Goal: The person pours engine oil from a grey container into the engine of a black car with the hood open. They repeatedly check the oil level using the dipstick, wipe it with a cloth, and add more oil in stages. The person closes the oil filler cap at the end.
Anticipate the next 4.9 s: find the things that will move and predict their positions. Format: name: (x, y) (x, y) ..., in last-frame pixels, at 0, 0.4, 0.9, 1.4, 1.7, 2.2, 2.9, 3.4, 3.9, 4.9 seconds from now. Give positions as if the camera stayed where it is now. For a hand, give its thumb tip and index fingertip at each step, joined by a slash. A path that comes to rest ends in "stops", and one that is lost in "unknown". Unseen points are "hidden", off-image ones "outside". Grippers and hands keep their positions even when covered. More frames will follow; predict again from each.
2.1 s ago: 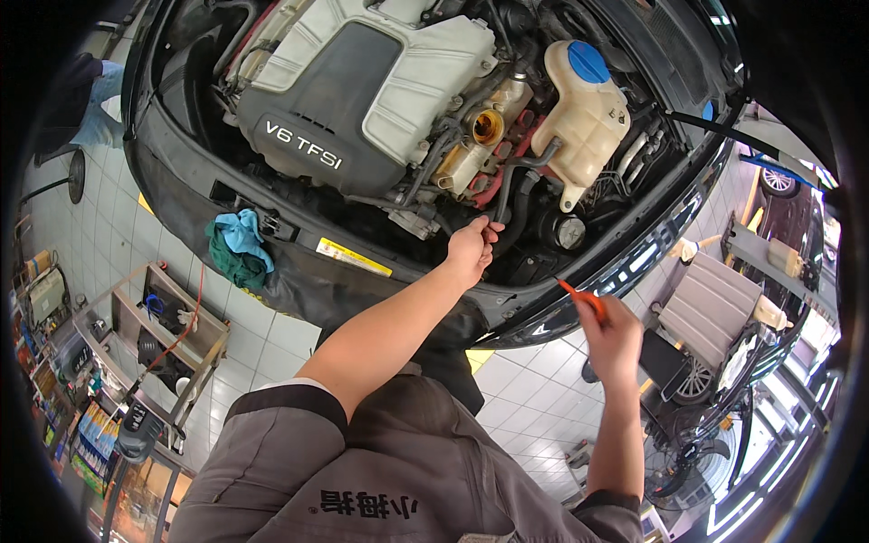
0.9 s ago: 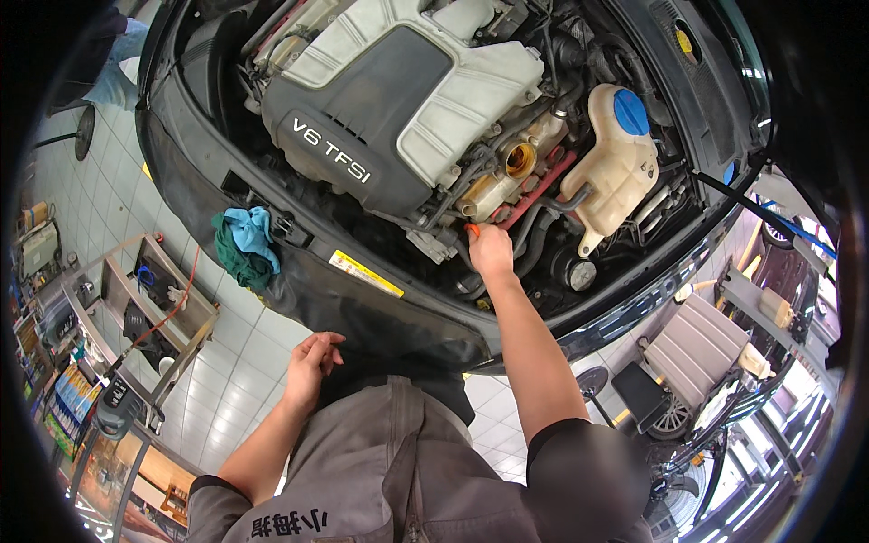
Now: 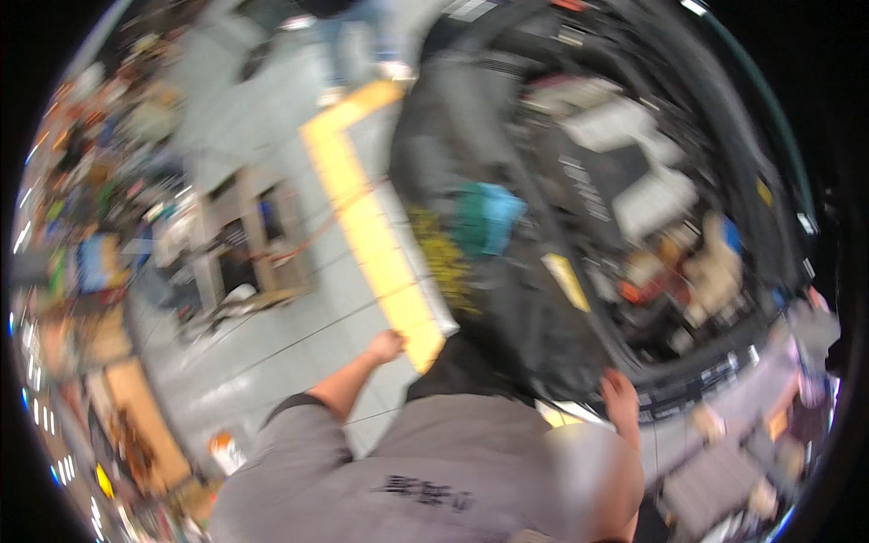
grey engine oil jug: (163, 288) (163, 288) (176, 285) (169, 289) (174, 289) (173, 289) (143, 282) (301, 329) (505, 371) (629, 299)
left hand: (404, 338)/(401, 341) (283, 350)/(287, 348) (158, 285)/(150, 288) (148, 309)/(147, 296) (147, 317)/(145, 303) (145, 318)/(143, 305) (126, 302)/(131, 294) (255, 367)/(261, 345) (471, 294)/(493, 303) (561, 232)/(573, 248)
right hand: (603, 381)/(605, 374) (563, 375)/(562, 372) (492, 402)/(492, 402) (439, 355)/(440, 356) (445, 304)/(443, 308) (423, 268)/(424, 275) (187, 294)/(193, 284) (245, 344)/(273, 335) (510, 486)/(515, 474) (696, 302)/(677, 306)

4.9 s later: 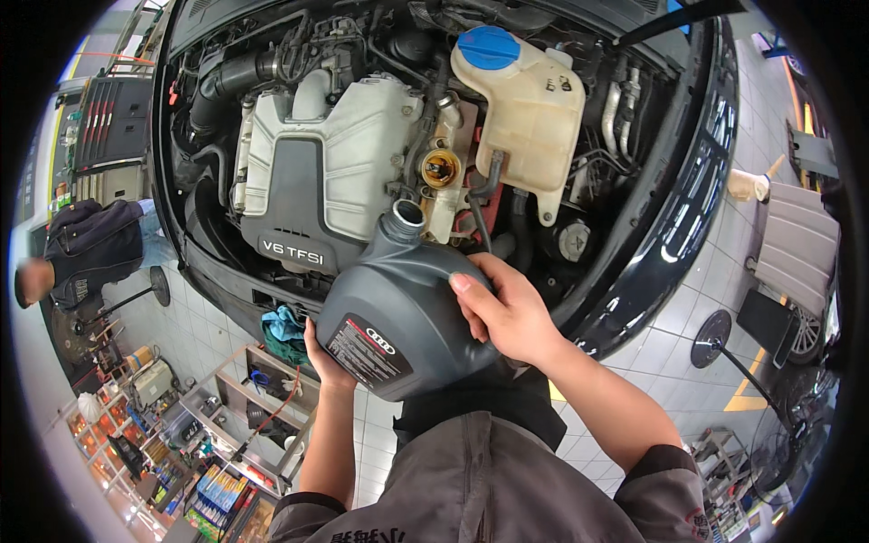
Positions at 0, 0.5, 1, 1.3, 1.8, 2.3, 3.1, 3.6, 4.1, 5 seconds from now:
grey engine oil jug: (407, 315) (413, 295) (415, 288) (414, 288) (415, 286) (414, 284) (414, 282) (413, 281) (412, 282) (416, 270)
right hand: (454, 276)/(454, 285) (465, 230)/(464, 255) (467, 218)/(472, 251) (468, 216)/(467, 245) (467, 209)/(473, 246) (465, 205)/(474, 243) (466, 202)/(474, 239) (462, 199)/(470, 236) (461, 199)/(467, 236) (457, 205)/(462, 241)

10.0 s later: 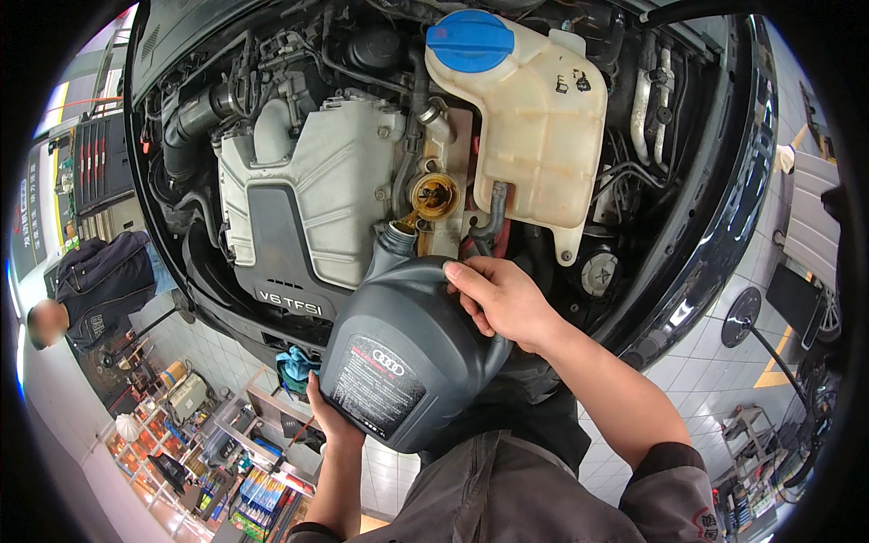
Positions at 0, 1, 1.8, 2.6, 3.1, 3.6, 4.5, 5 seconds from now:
grey engine oil jug: (410, 346) (418, 334) (421, 334) (449, 541) (348, 507) (284, 510) (289, 495) (289, 495)
left hand: (309, 374)/(343, 358) (313, 358)/(345, 343) (318, 355)/(351, 335) (399, 418)/(399, 414) (396, 486)/(398, 483) (316, 493)/(317, 491) (253, 448)/(245, 444) (255, 455)/(254, 455)
right hand: (449, 264)/(462, 298) (456, 255)/(476, 294) (449, 287)/(475, 316) outside (343, 526)/(338, 513) (281, 522)/(277, 514) (311, 484)/(312, 476) (339, 497)/(338, 483)

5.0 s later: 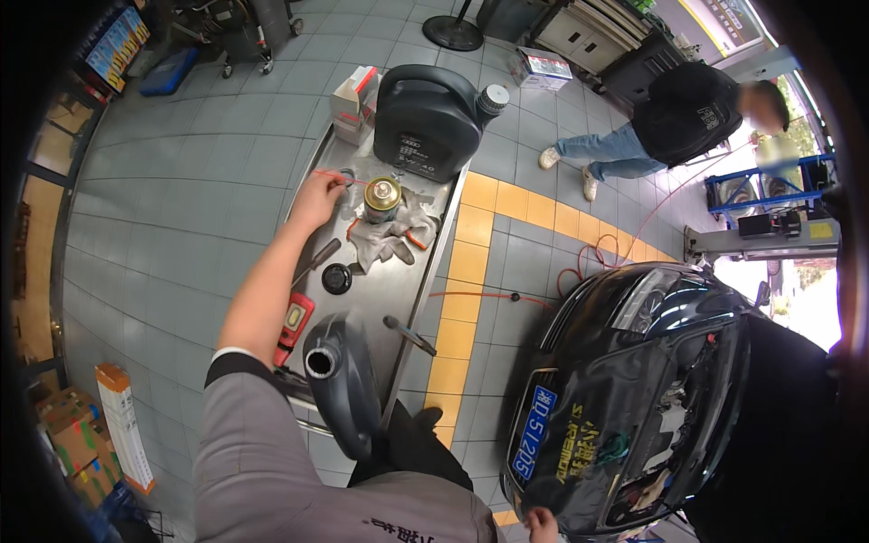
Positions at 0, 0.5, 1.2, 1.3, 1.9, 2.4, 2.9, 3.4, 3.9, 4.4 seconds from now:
small grey oil jug cap: (346, 176) (297, 327) (302, 326) (305, 333) (303, 325) (312, 324) (320, 336) (307, 343) (307, 343) hidden
black oil filler cap: (337, 278) (337, 278) (337, 278) (337, 278) (337, 278) (337, 278) (337, 278) (337, 278) (334, 272) (545, 440)
left hand: (341, 191)/(339, 184) (292, 364)/(294, 321) (303, 357)/(317, 330) (310, 359)/(324, 334) (308, 355)/(313, 324) (324, 356)/(311, 325) (309, 360)/(331, 334) (313, 291)/(321, 240) (334, 284)/(333, 256) (506, 433)/(536, 375)
right hand: (526, 517)/(534, 504) (531, 477)/(531, 474) (484, 513)/(482, 512) (480, 513)/(477, 512) (490, 502)/(488, 499) (500, 496)/(498, 493) (507, 490)/(505, 489) (506, 522)/(504, 520) outside (530, 514)/(528, 503)

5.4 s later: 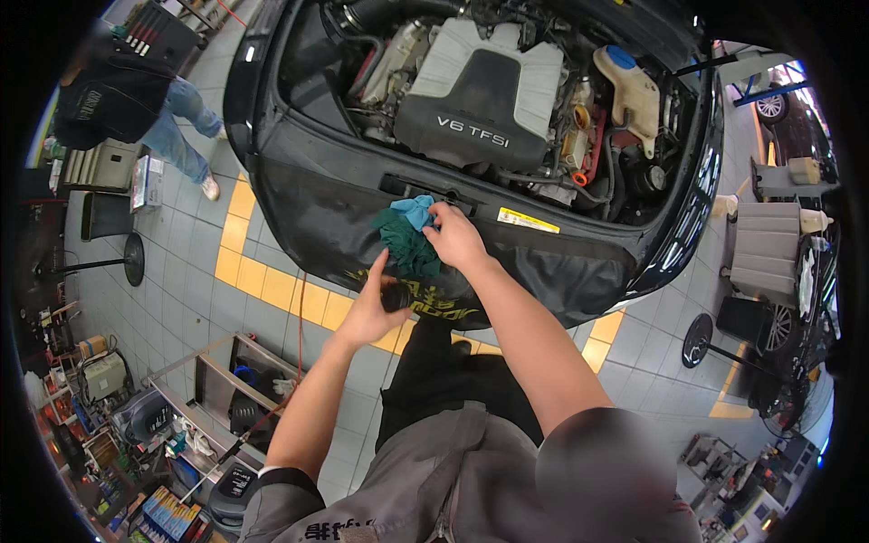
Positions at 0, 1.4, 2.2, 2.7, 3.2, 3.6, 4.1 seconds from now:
black oil filler cap: (394, 296) (581, 271) (524, 232) (525, 227) (521, 229) (513, 232) (441, 171)
dark green cloth: (405, 246) (580, 276) (631, 122) (607, 125) (584, 128) (621, 109) (487, 229)
light blue cloth: (415, 210) (473, 257) stops
left hand: (408, 313)/(387, 252) (566, 302)/(563, 268) (525, 270)/(526, 236) (528, 267)/(528, 232) (523, 268)/(523, 235) (515, 270)/(513, 235) (429, 185)/(395, 171)
right hand: (431, 229)/(437, 217) (589, 270)/(583, 254) (596, 128)/(591, 128) (595, 134)/(590, 135) (594, 130)/(584, 133) (592, 133)/(583, 132) (499, 217)/(491, 203)

